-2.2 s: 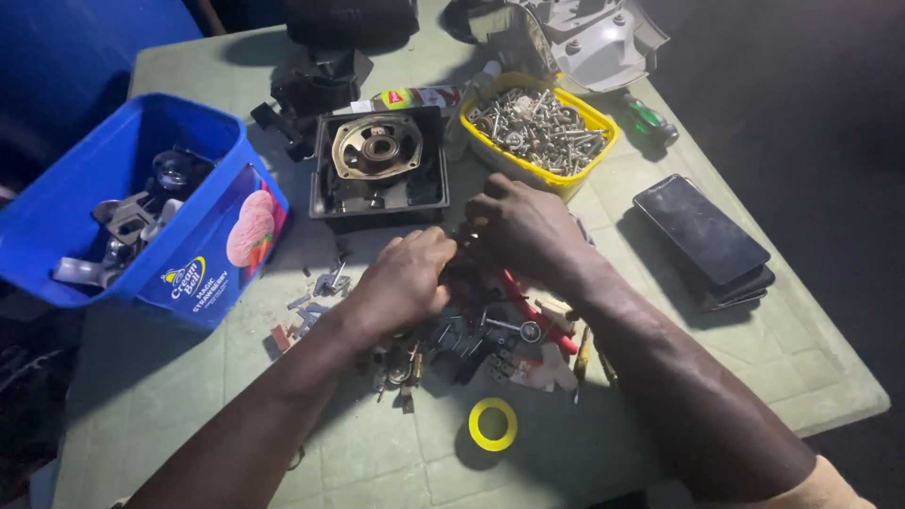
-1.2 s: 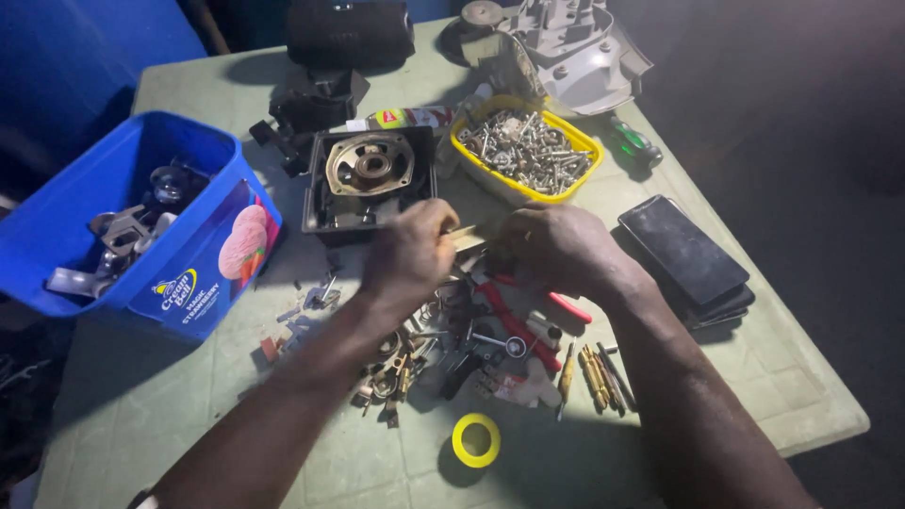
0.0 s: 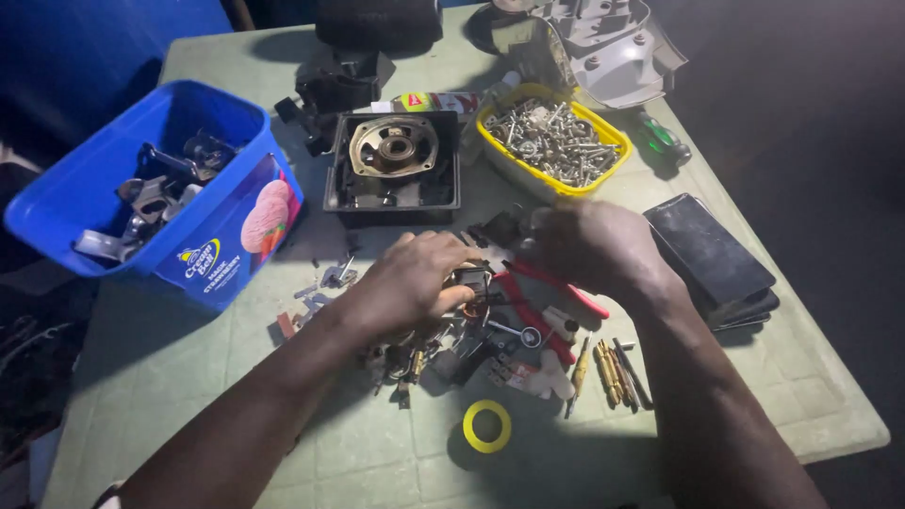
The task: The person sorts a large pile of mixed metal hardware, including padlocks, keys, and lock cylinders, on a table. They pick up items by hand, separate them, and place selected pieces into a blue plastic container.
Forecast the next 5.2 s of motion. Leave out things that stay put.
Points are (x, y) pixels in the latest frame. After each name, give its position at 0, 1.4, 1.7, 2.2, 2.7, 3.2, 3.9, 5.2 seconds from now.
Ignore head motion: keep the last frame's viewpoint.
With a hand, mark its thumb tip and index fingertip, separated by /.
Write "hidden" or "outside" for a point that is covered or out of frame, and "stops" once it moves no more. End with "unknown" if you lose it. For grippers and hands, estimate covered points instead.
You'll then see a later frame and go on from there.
cream plastic latch piece: hidden hidden (514, 319) (160, 170) (169, 179) stops
black padlock-like piece: (450, 365) (450, 365) (450, 365) (450, 365) (478, 338) (508, 309) hidden hidden
left hand: (472, 294)/(479, 259) (428, 288)/(431, 237) (507, 342)/(506, 321) (142, 161)/(135, 163) (396, 337)/(406, 319) (415, 376)/(412, 345) (393, 346)/(402, 354) (150, 309)/(144, 310)
right hand: (572, 265)/(549, 260) (551, 303)/(560, 281) (519, 352)/(532, 339) (554, 351)/(552, 342) (452, 385)/(441, 372) (510, 298)/(483, 274) (437, 327)/(436, 314) (253, 211)/(281, 232)

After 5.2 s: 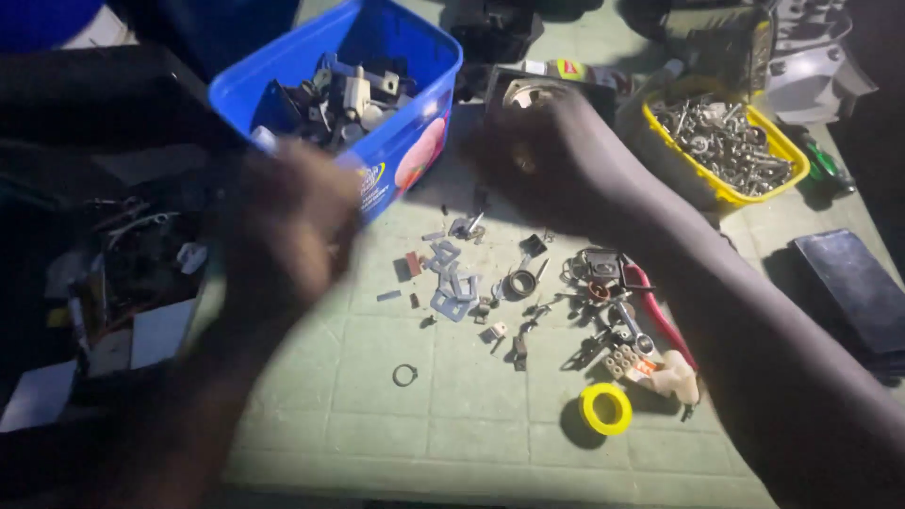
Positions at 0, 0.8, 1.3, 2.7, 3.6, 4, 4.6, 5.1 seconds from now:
left hand: (341, 214)/(333, 214) (472, 323)/(487, 306) (489, 337)/(487, 334) (278, 122)/(281, 126) (462, 340)/(453, 337) (420, 309)/(432, 284) (411, 280)/(416, 273) (274, 118)/(291, 115)
right hand: (475, 139)/(493, 167) (580, 264)/(561, 274) (552, 328)/(563, 332) (350, 26)/outside (530, 326)/(537, 324) (507, 321)/(510, 328) (514, 335)/(521, 335) (401, 48)/(415, 58)

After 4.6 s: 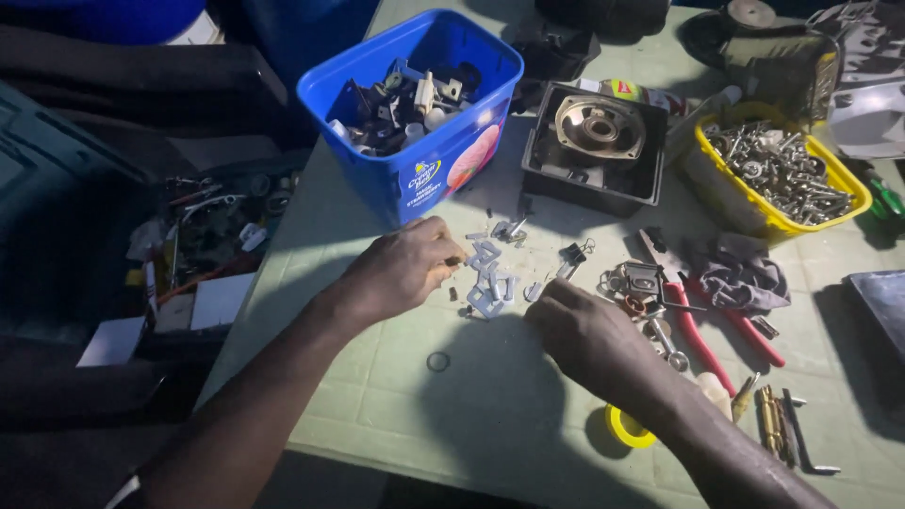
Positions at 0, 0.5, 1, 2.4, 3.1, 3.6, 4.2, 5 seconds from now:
chrome pin with round ring head: (670, 352) (670, 352) (670, 352) (734, 300) (621, 290) hidden hidden hidden
round red-brown cap: hidden hidden (655, 300) (620, 333) (603, 354) (566, 312) (537, 314) (505, 316)
left hand: (450, 274)/(456, 269) (352, 112)/(365, 111) (510, 295)/(544, 280) (588, 328)/(587, 317) (574, 356)/(578, 348) (551, 341)/(558, 331) (549, 342)/(544, 341) (477, 273)/(494, 259)
right hand: (544, 338)/(551, 339) (471, 58)/(483, 68) (776, 262)/(750, 251) (729, 336)/(718, 301) (632, 307)/(634, 290) (616, 304)/(624, 310) (594, 331)/(601, 331) (624, 275)/(628, 274)

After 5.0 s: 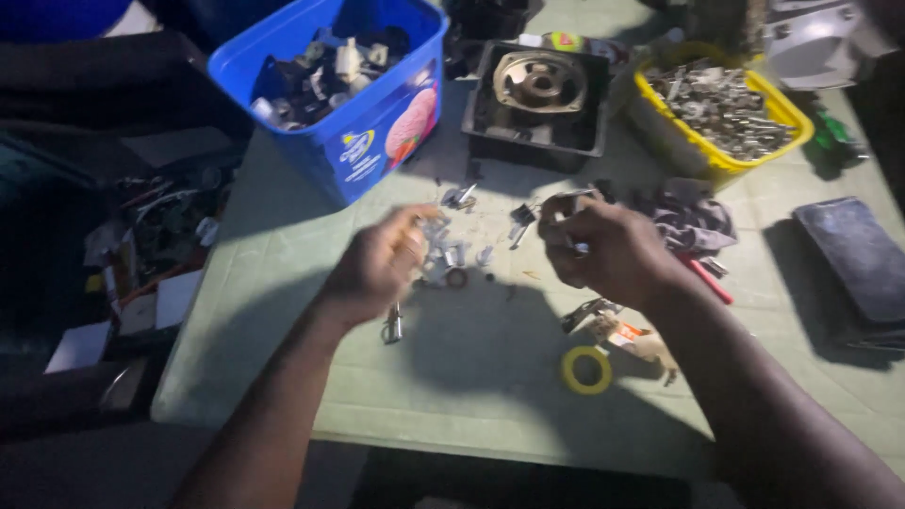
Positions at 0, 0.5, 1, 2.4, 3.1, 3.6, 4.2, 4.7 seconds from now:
chrome pin with round ring head: hidden (540, 213) (521, 216) (367, 42) stops
left hand: (412, 238)/(431, 222) (353, 257)/(365, 247) (297, 246)/(310, 229) (266, 43)/(278, 41) (443, 193)/(453, 187) (485, 210)/(475, 218) (485, 182)/(489, 176) (303, 38)/(312, 52)
right hand: (559, 225)/(564, 223) (524, 239)/(543, 241) (525, 234)/(530, 225) (427, 127)/(416, 124) (524, 179)/(516, 174) (615, 205)/(598, 194) (608, 206)/(596, 193) (386, 9)/(406, 34)

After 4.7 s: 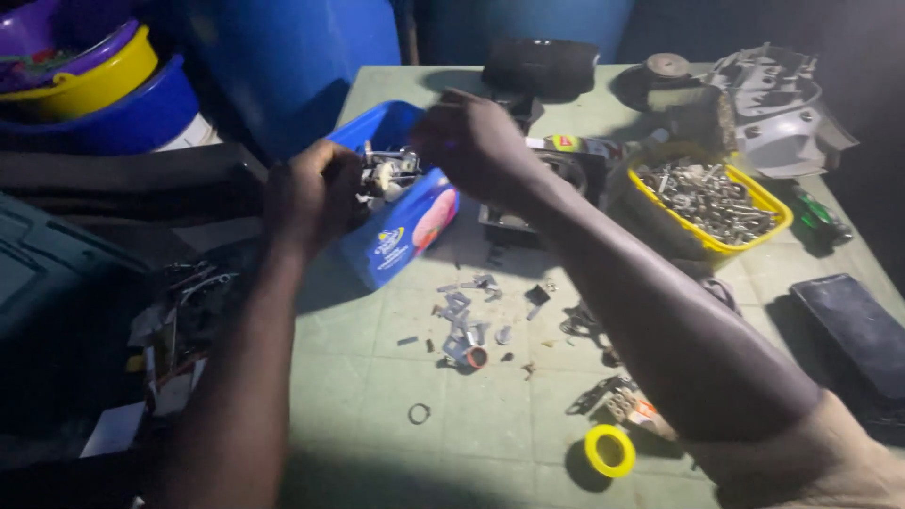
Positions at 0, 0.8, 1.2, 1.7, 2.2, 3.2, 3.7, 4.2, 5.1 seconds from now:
left hand: (355, 165)/(360, 173) (362, 214)/(372, 209) (439, 280)/(451, 269) (444, 295)/(447, 291) (432, 301)/(440, 293) (442, 314)/(448, 308) (447, 316)/(449, 309) (446, 316)/(442, 316) (427, 283)/(441, 280)
right hand: (424, 145)/(438, 161) (514, 289)/(524, 299) (532, 276)/(526, 262) (508, 273)/(502, 252) (500, 298)/(508, 286) (510, 299)/(507, 296) (504, 295)/(506, 282) (546, 250)/(546, 231) (468, 329)/(468, 322)

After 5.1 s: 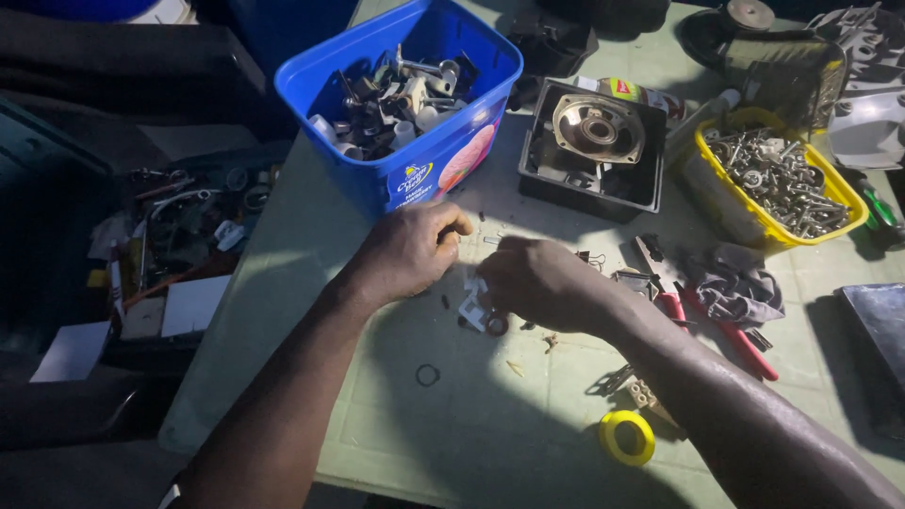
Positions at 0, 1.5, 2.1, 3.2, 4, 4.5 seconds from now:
round red-brown cap: (496, 324) (475, 324) (490, 360) stops
left hand: (452, 232)/(468, 231) (447, 261)/(455, 259) (447, 267)/(456, 270) (437, 246)/(456, 254) (441, 247)/(455, 264) (440, 249)/(456, 264)
right hand: (491, 290)/(491, 282) (477, 322)/(477, 276) (500, 319)/(503, 299) (610, 188)/(607, 184) (493, 350)/(494, 340) (485, 332)/(497, 324)

